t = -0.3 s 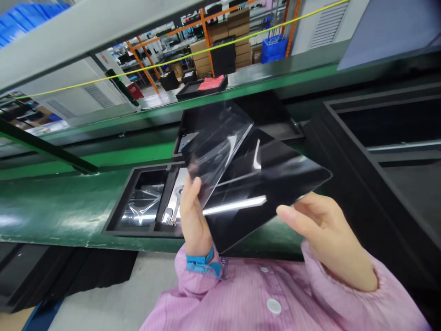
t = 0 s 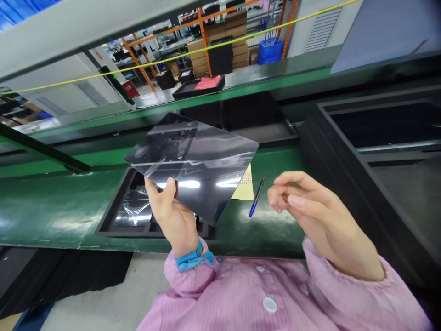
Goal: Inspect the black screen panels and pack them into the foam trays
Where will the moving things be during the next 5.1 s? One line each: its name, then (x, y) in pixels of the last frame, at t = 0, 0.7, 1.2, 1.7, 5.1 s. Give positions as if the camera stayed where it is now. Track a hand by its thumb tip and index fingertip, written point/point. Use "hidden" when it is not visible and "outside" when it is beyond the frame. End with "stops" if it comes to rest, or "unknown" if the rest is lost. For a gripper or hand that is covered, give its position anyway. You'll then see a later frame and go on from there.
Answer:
black screen panel with clear film: (193, 165) (187, 165) (186, 172) (241, 216) (282, 228)
small round red-arrow sticker: hidden (259, 189) (245, 189) (248, 260) (284, 323)
left hand: (175, 178)/(151, 169) (194, 197)/(143, 187) (190, 197)/(149, 191) (216, 207)/(207, 188) (214, 232)/(217, 233)
right hand: (288, 194)/(278, 186) (261, 187)/(280, 173) (256, 173)/(258, 167) (261, 199)/(251, 193) (318, 196)/(305, 196)

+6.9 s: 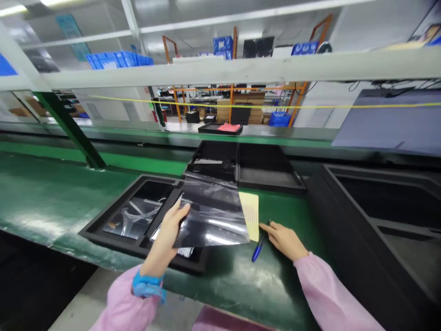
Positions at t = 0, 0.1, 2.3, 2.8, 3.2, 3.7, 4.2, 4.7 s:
black screen panel with clear film: (214, 207) (207, 202) (237, 176) stops
roll of masking tape: hidden hidden (275, 212) (277, 263) (260, 242) (260, 247) (231, 233) (240, 240)
strip of masking tape: hidden hidden hidden hidden hidden hidden (265, 272) (264, 256)
small round red-arrow sticker: (207, 236) (204, 229) hidden hidden hidden hidden hidden (246, 193)
left hand: (194, 204)/(194, 197) (191, 195)/(191, 189) (240, 173)/(235, 170) (267, 266)/(275, 249) (266, 273)/(267, 277) (272, 279)/(271, 283) (257, 253)/(247, 261) (261, 253)/(259, 261)
right hand: (272, 233)/(260, 228) (273, 232)/(260, 228) (285, 237)/(280, 230) (307, 280)/(293, 269) (286, 275)/(310, 255) (289, 279)/(314, 259) (285, 286)/(295, 297) (268, 264)/(262, 258)

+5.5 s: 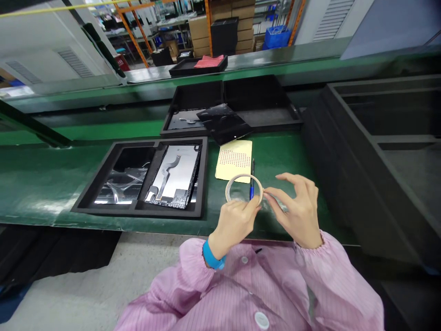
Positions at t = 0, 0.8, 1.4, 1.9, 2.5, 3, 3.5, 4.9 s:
black screen panel with clear film: (396, 112) (396, 112) (396, 112) (396, 112) (396, 112) (436, 92) (381, 226) (306, 221)
roll of masking tape: (244, 193) (221, 182) stops
blue ballpoint pen: (252, 179) (252, 179) (278, 191) (291, 180) (292, 170) stops
strip of masking tape: (274, 200) (272, 194) stops
left hand: (257, 204)/(259, 197) (257, 195)/(248, 197) (279, 218)/(270, 219) (185, 197)/(186, 185) (191, 188)/(191, 184) (200, 189)/(205, 183) (279, 213)/(284, 173) (267, 264)/(234, 173)
right hand: (269, 194)/(266, 192) (268, 192)/(261, 178) (275, 181)/(272, 178) (296, 171)/(284, 159) (438, 119)/outside (436, 99)/(425, 100) (411, 223)/(393, 222) unknown

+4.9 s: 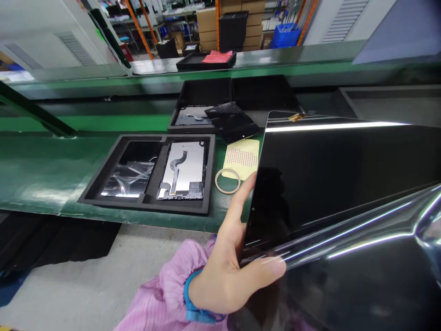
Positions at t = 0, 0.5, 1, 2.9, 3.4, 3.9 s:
black screen panel with clear film: (341, 225) (336, 224) (297, 235) (322, 194) (111, 124) (122, 173)
left hand: (290, 263)/(255, 174) (267, 250)/(242, 187) (246, 221)/(230, 172) (210, 140)/(206, 134) (115, 154)/(111, 123) (173, 173)/(168, 165)

